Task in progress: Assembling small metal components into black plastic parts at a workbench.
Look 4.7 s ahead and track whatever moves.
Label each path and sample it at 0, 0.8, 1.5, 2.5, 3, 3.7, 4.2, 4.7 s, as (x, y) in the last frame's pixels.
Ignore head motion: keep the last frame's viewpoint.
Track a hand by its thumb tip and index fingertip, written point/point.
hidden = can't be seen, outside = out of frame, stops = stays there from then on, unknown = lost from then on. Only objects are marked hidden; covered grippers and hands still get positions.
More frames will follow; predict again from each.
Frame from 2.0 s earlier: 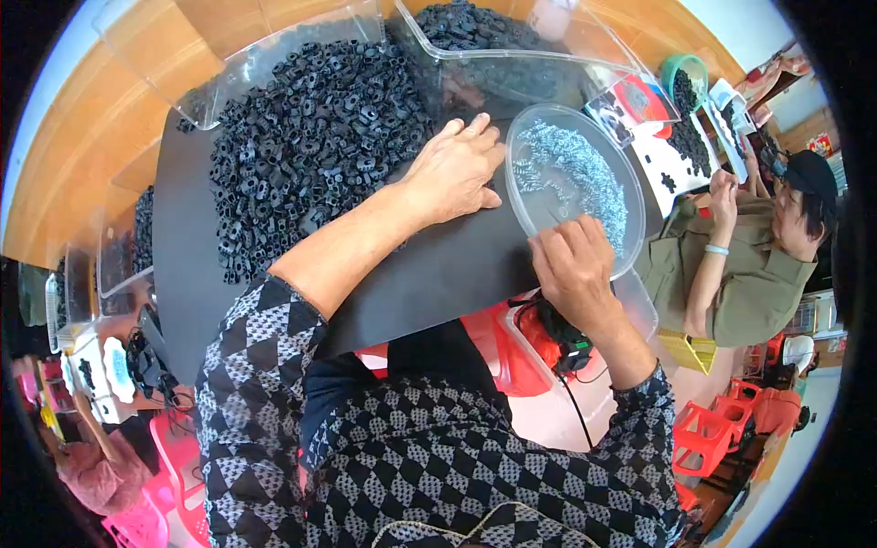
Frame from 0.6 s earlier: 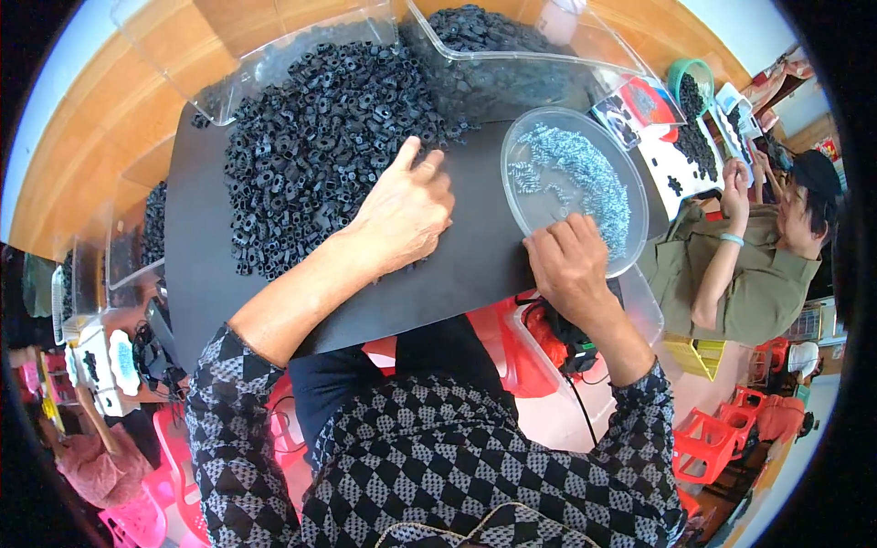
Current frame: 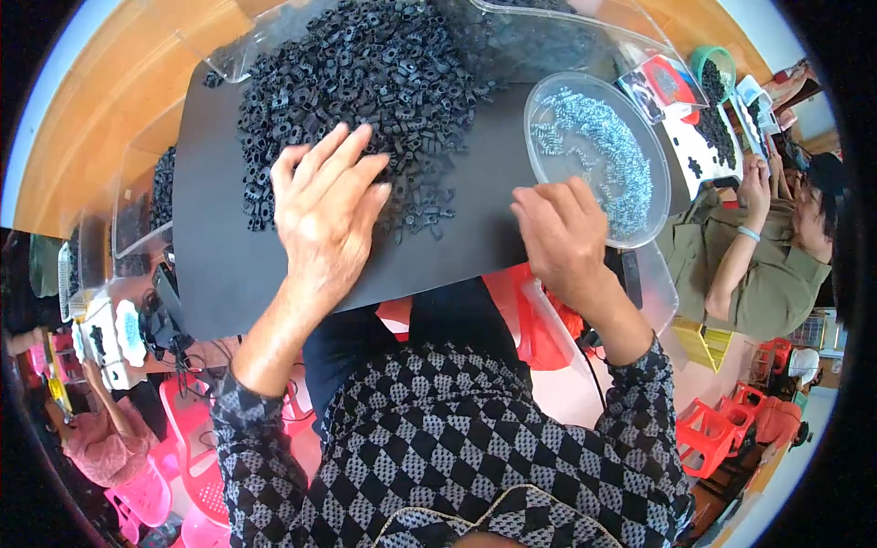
black plastic housing: hidden hidden (390, 222) (393, 238) (387, 250) (401, 254) (412, 253) (410, 253)
left hand: (375, 188)/(378, 159) (384, 234)/(380, 216) (390, 232)/(379, 216) (397, 247)/(392, 227) (389, 257)/(384, 240) (406, 262)/(401, 242) (415, 263)/(412, 246) (416, 262)/(411, 244)
right hand: (524, 210)/(527, 195) (455, 143)/(453, 134) (425, 140)/(434, 129) (448, 214)/(455, 212) (451, 234)/(458, 221) (602, 188)/(606, 181) (585, 184)/(592, 185) (576, 168)/(569, 164)

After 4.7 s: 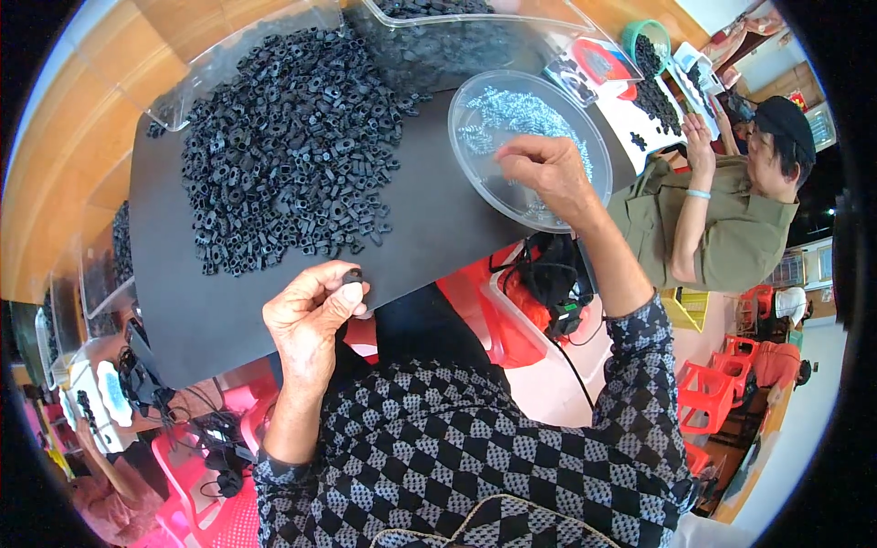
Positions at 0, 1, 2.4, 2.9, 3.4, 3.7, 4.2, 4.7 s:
black plastic housing: (352, 277) (347, 278) (346, 279) (344, 279) (365, 264) (372, 195) (332, 199) (324, 185)
small metal spring: hidden hidden hidden hidden hidden (423, 206) (362, 218) (346, 193)
small metal spring: hidden hidden hidden hidden hidden (412, 203) (356, 218) (340, 197)
left hand: (359, 284)/(352, 268) (353, 285)/(344, 268) (351, 287)/(343, 268) (349, 286)/(343, 267) (370, 271)/(361, 251) (377, 209)/(372, 191) (340, 203)/(331, 193) (326, 189)/(319, 181)
right hand: (508, 164)/(502, 161) (506, 249)/(480, 254) (497, 182)/(489, 174) (502, 168)/(509, 166) (500, 153)/(512, 165) (425, 190)/(433, 211) (361, 208)/(374, 218) (351, 189)/(353, 180)

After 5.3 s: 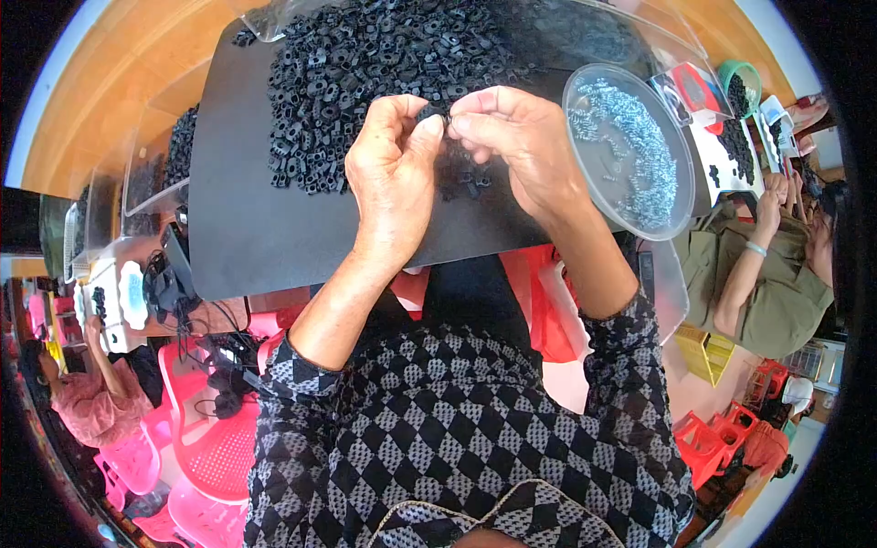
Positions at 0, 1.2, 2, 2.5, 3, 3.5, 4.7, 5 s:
black plastic housing: (430, 115) hidden (413, 230) (415, 228) (421, 229) (432, 205) (425, 226) (429, 228)
small metal spring: (449, 119) hidden (419, 228) (422, 226) (427, 226) (438, 202) (426, 223) (433, 225)
black plastic plunger: hidden hidden (494, 181) (496, 183) hidden hidden (442, 236) (447, 221)
left hand: (434, 121)/(424, 108) (414, 224)/(408, 204) (416, 240)/(410, 220) (419, 240)/(413, 221) (424, 239)/(418, 220) (440, 221)/(431, 193) (427, 234)/(424, 208) (430, 238)/(427, 218)
right hand: (460, 119)/(456, 115) (424, 254)/(416, 202) (500, 193)/(501, 172) (507, 194)/(513, 184) (504, 195)/(513, 189) (452, 225)/(449, 216) (456, 239)/(457, 230) (463, 227)/(466, 219)

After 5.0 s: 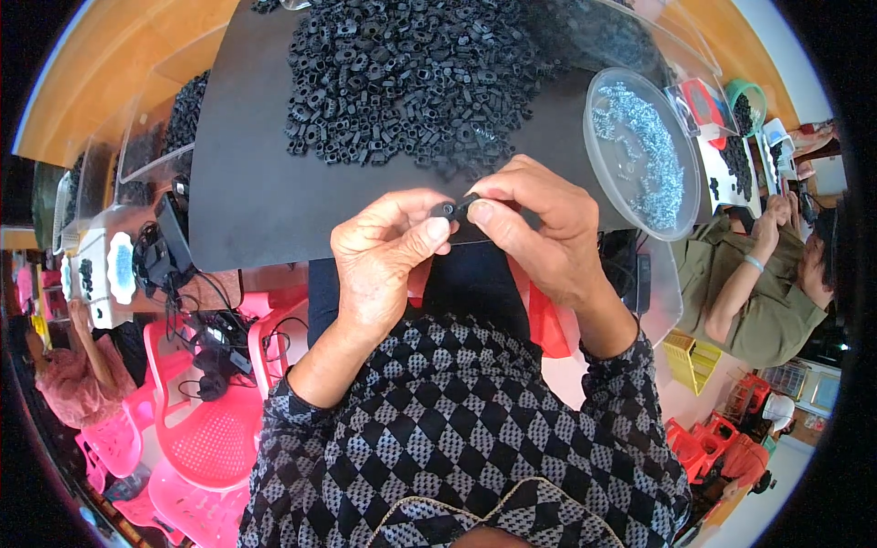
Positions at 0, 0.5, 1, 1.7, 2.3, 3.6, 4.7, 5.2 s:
black plastic housing: (444, 211) (443, 221) (447, 229) (446, 232) (446, 239) (441, 246) (440, 230) (439, 241)
black plastic plunger: (466, 204) (460, 214) (463, 221) (465, 225) (463, 234) (455, 240) (456, 226) (453, 235)
left hand: (445, 221)/(442, 201) (450, 231)/(443, 214) (451, 240)/(445, 220) (451, 243)/(450, 223) (449, 249)/(447, 230) (447, 250)/(443, 238) (445, 240)/(444, 219) (444, 245)/(443, 229)
right hand: (481, 212)/(484, 204) (474, 220)/(476, 212) (475, 231)/(472, 217) (477, 235)/(476, 223) (474, 247)/(478, 236) (471, 260)/(480, 256) (478, 239)/(479, 238) (468, 258)/(482, 250)

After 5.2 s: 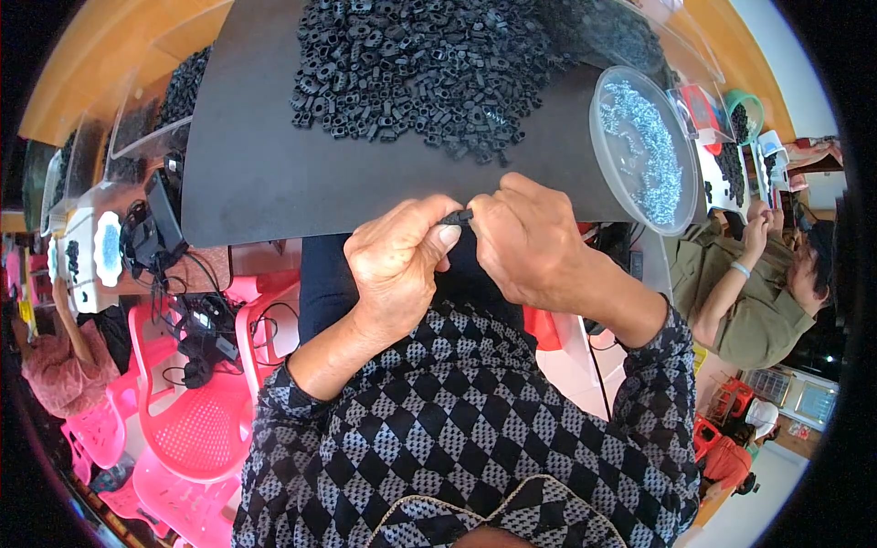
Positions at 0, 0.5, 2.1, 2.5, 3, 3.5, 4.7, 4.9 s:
black plastic housing: (451, 219) (459, 210) (459, 215) (456, 223) (462, 212) (474, 204) (663, 39) (671, 13)
black plastic plunger: (466, 214) (477, 201) (472, 208) (469, 217) (474, 206) (481, 193) (669, 36) (677, 12)
left hand: (456, 224)/(456, 207) (465, 219)/(463, 194) (462, 226)/(467, 205) (461, 233)/(461, 215) (465, 223)/(467, 209) (470, 206)/(477, 201) (456, 205)/(456, 180) (457, 199)/(458, 174)
right hand: (479, 239)/(495, 230) (483, 224)/(507, 227) (483, 226)/(505, 226) (483, 240)/(498, 236) (490, 231)/(490, 207) (485, 221)/(496, 193) (645, 47)/(664, 58) (665, 18)/(684, 18)

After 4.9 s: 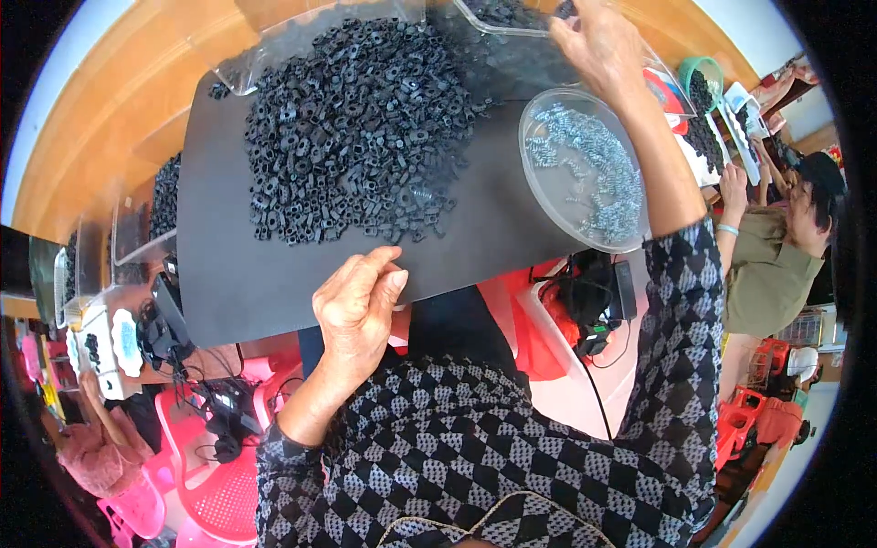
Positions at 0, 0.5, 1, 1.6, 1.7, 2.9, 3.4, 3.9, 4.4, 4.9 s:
small metal spring: (422, 195) (422, 195) (422, 195) (422, 195) (422, 195) (422, 195) (422, 195) (422, 195) (422, 181) (399, 238)
black plastic housing: hidden hidden hidden hidden hidden (384, 261) (365, 249) (355, 232) (370, 247) (381, 255)
left hand: (398, 272)/(392, 251) (354, 212)/(353, 189) (398, 141)/(399, 138) (406, 129)/(408, 130) (406, 128)/(407, 123) (388, 270)/(387, 250) (365, 252)/(371, 239) (348, 236)/(361, 226) (363, 249)/(375, 234) (380, 259)/(380, 243)
right hand: (557, 20)/(578, 9) (544, 16)/(561, 10) (482, 128)/(495, 127) (438, 241)/(455, 230) (436, 237)/(445, 224) (414, 260)/(425, 258) (410, 267)/(424, 265) (398, 242)/(403, 231) (435, 185)/(443, 181) (417, 241)/(424, 238)

